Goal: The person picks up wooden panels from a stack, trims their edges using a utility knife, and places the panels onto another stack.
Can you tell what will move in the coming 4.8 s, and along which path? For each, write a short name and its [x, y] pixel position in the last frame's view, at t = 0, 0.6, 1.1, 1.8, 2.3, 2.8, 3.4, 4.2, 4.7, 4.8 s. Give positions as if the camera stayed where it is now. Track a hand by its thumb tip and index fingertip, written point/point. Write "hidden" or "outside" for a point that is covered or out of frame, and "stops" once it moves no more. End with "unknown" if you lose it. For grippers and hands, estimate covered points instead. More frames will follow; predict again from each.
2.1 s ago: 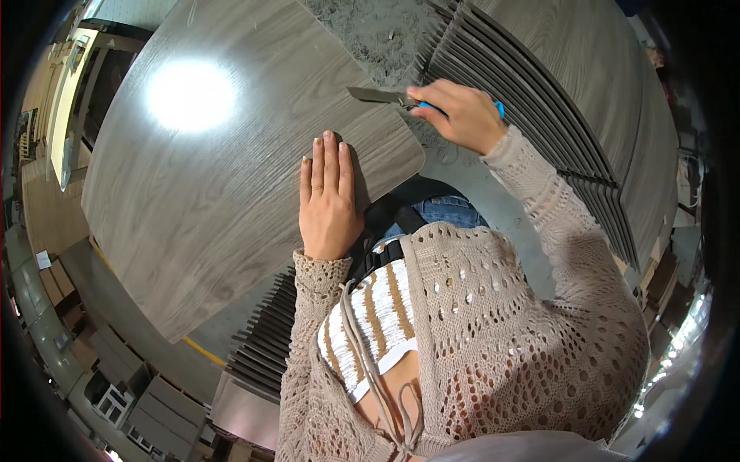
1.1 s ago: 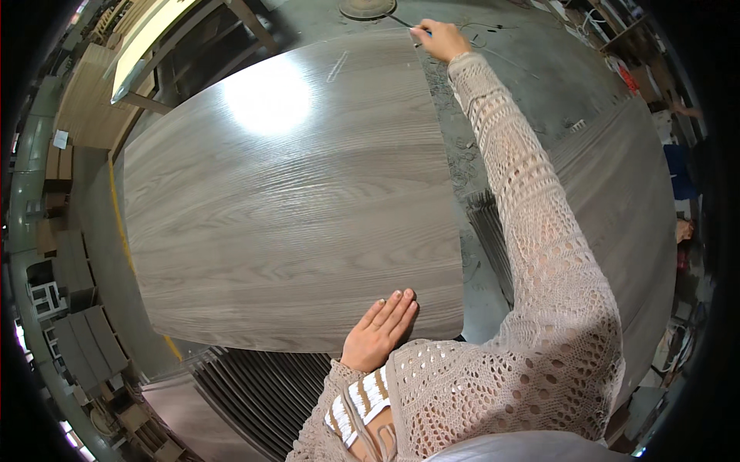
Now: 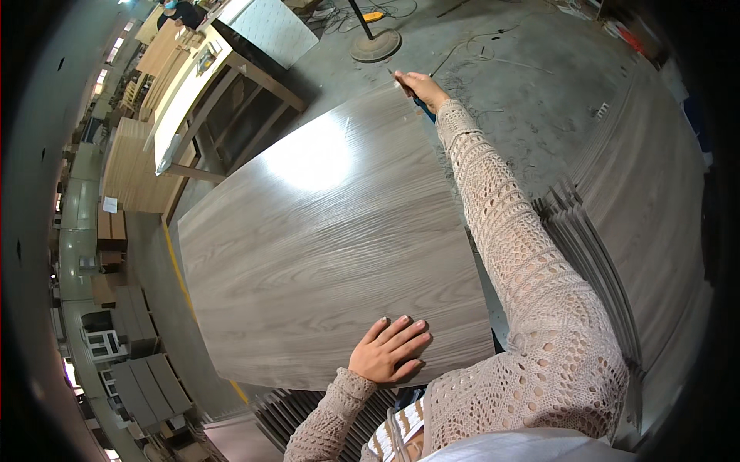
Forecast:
grey wood-grain panel: [332, 231] [331, 232] [339, 237] [366, 254] [392, 254] [388, 249] [392, 245] [384, 239] [365, 181] [364, 183]
blue utility knife: [416, 98] [423, 92] [443, 123] [491, 209] [538, 253] [551, 253] [532, 228] [546, 269] [554, 255] [557, 245]
left hand: [419, 362]/[427, 335] [425, 362]/[434, 334] [423, 349]/[429, 318] [429, 318]/[434, 286] [453, 283]/[459, 254] [456, 277]/[459, 248] [455, 280]/[458, 251] [425, 261]/[426, 237] [244, 310]/[237, 320] [247, 317]/[243, 324]
right hand: [395, 72]/[401, 89] [393, 69]/[411, 87] [408, 118]/[427, 130] [460, 206]/[478, 212] [505, 257]/[527, 257] [536, 238]/[541, 248] [503, 223]/[514, 227] [541, 240]/[538, 249] [554, 226]/[547, 232] [556, 215]/[551, 221]

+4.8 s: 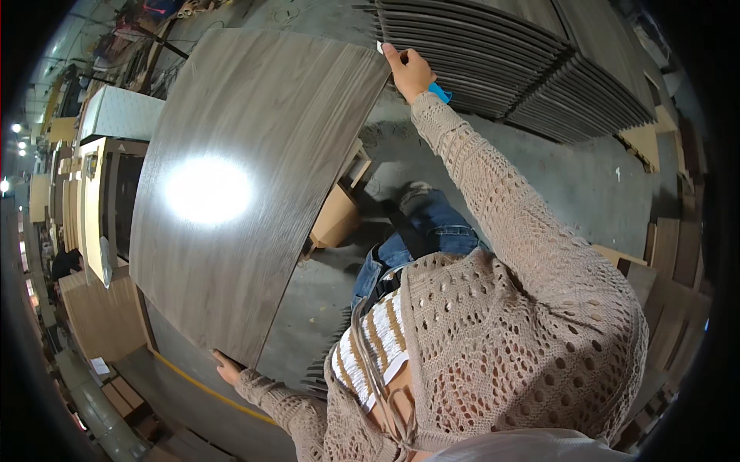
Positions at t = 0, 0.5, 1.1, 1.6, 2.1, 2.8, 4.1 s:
grey wood-grain panel: [237, 169] [237, 200] [230, 235] [220, 238] [217, 225] [214, 222] [226, 206]
blue utility knife: [416, 76] [373, 39] [320, 106] [305, 108] [280, 57] [294, 116] [374, 168]
left hand: [213, 349]/[222, 361] [284, 387]/[291, 393] [293, 399]/[303, 408] [288, 394]/[298, 404] [329, 337]/[336, 332] [339, 302]/[354, 306] [283, 276]/[298, 276]
right hand: [383, 50]/[395, 65] [334, 25]/[350, 34] [280, 125]/[309, 118] [259, 122]/[285, 116] [235, 68]/[258, 67] [261, 137]/[285, 130] [366, 223]/[381, 185]

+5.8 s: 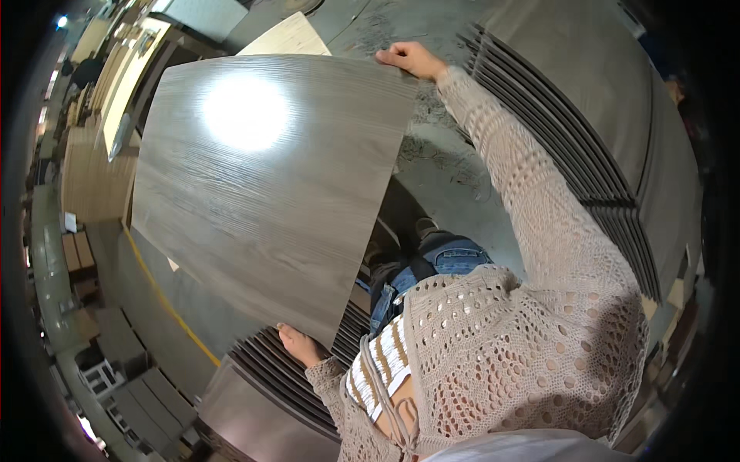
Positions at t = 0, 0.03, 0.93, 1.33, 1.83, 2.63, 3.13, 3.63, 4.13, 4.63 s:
grey wood-grain panel: [264, 176] [261, 177] [246, 179] [247, 181] [242, 178] [259, 161] [277, 137] [303, 124] [317, 122] [291, 126]
blue utility knife: [413, 61] [404, 57] [398, 57] [402, 59] [407, 68] [395, 43] [422, 64] [435, 123] [458, 198] [498, 227]
left hand: [276, 325]/[288, 321] [278, 326]/[290, 320] [266, 329]/[275, 319] [266, 327]/[275, 318] [263, 323]/[270, 315] [302, 295]/[311, 284] [337, 259]/[352, 257] [366, 215]/[386, 224] [382, 191]/[397, 199] [345, 242]/[337, 252]
right hand: [382, 54]/[402, 67] [369, 53]/[391, 61] [361, 81]/[388, 72] [361, 61]/[387, 65] [373, 60]/[395, 71] [364, 29]/[382, 43] [383, 55]/[403, 67] [399, 111]/[420, 124] [410, 226]/[434, 219] [520, 183]/[504, 203]

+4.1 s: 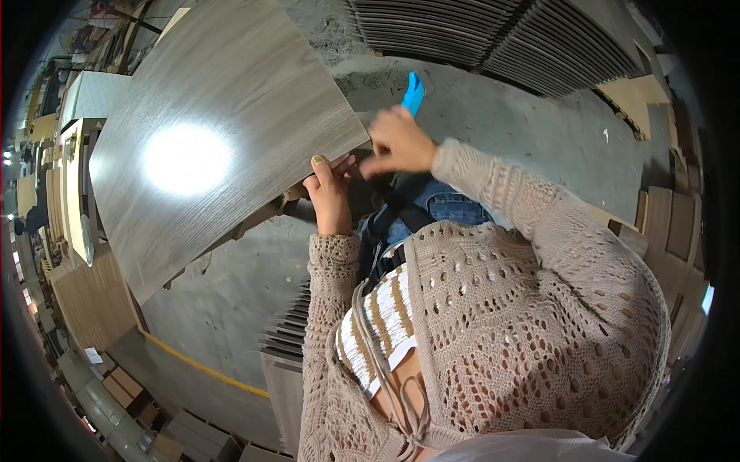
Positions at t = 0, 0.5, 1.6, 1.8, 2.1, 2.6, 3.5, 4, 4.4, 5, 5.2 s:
grey wood-grain panel: [214, 136] [195, 156] [191, 261] [191, 268] [189, 271] [190, 273] [185, 243] [195, 202] [184, 149] [158, 157] [156, 163]
blue utility knife: [400, 118] [459, 125] [339, 135] [343, 151] [335, 157] [318, 155] [275, 69] [384, 79] [381, 204] outside outside
left hand: [317, 157]/[338, 154] [313, 225]/[313, 238] [275, 172]/[239, 164] [269, 189]/[234, 182] [270, 196]/[233, 188] [277, 179]/[231, 192] [289, 267]/[264, 269] [306, 284]/[289, 274] [206, 300]/[196, 304] [289, 169]/[243, 163] [266, 174]/[234, 158]
right hand: [366, 173]/[387, 152] [459, 68]/[451, 98] [339, 145]/[325, 128] [345, 160]/[329, 145] [336, 169]/[325, 153] [319, 168]/[313, 153] [257, 88]/[274, 72] [360, 89]/[364, 85] [382, 234]/[376, 219] [319, 16]/[322, 3] outside

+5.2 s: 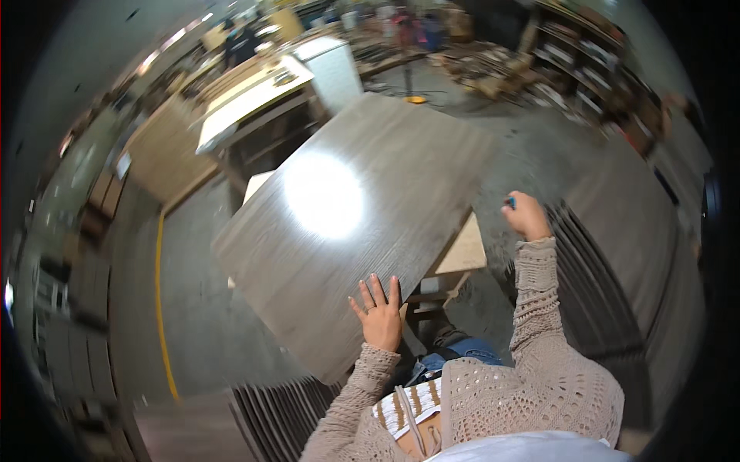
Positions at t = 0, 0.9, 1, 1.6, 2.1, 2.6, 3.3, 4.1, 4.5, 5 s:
grey wood-grain panel: [353, 219] [368, 253] [374, 261] [381, 369] outside hidden hidden hidden hidden hidden
blue utility knife: [511, 203] [453, 142] [457, 143] hidden hidden outside hidden hidden hidden outside
left hand: [387, 306]/[387, 279] [264, 366]/[270, 377] [270, 370]/[277, 380] outside unknown
right hand: [503, 209]/[508, 201] [450, 151]/[457, 147] [455, 151]/[461, 149] [451, 178]/[453, 173] [327, 337]/[310, 319] outside unknown

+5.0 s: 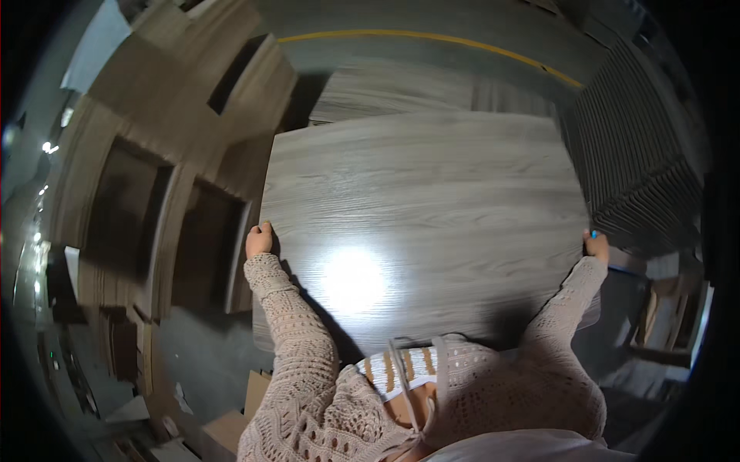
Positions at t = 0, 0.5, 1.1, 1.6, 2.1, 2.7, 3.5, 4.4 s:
grey wood-grain panel: [422, 219] [420, 300] [397, 273] [370, 243] [367, 222] [366, 205] [373, 209] [395, 197]
blue utility knife: [594, 234] [564, 330] [529, 304] [506, 284] [495, 271] [501, 298] [499, 322] [474, 284]
left hand: [289, 230]/[282, 239] [302, 258]/[293, 266] [288, 221]/[273, 226] [274, 203]/[261, 208] [270, 193]/[257, 192] [249, 198]/[234, 209] [248, 227]/[255, 235] [297, 225]/[299, 229]
right hand: [600, 233]/[605, 240] [551, 324]/[556, 329] [525, 305]/[531, 310] [498, 288]/[512, 291] [482, 268]/[497, 275] [486, 293]/[498, 305] [488, 309]/[489, 321] [471, 277]/[473, 279]

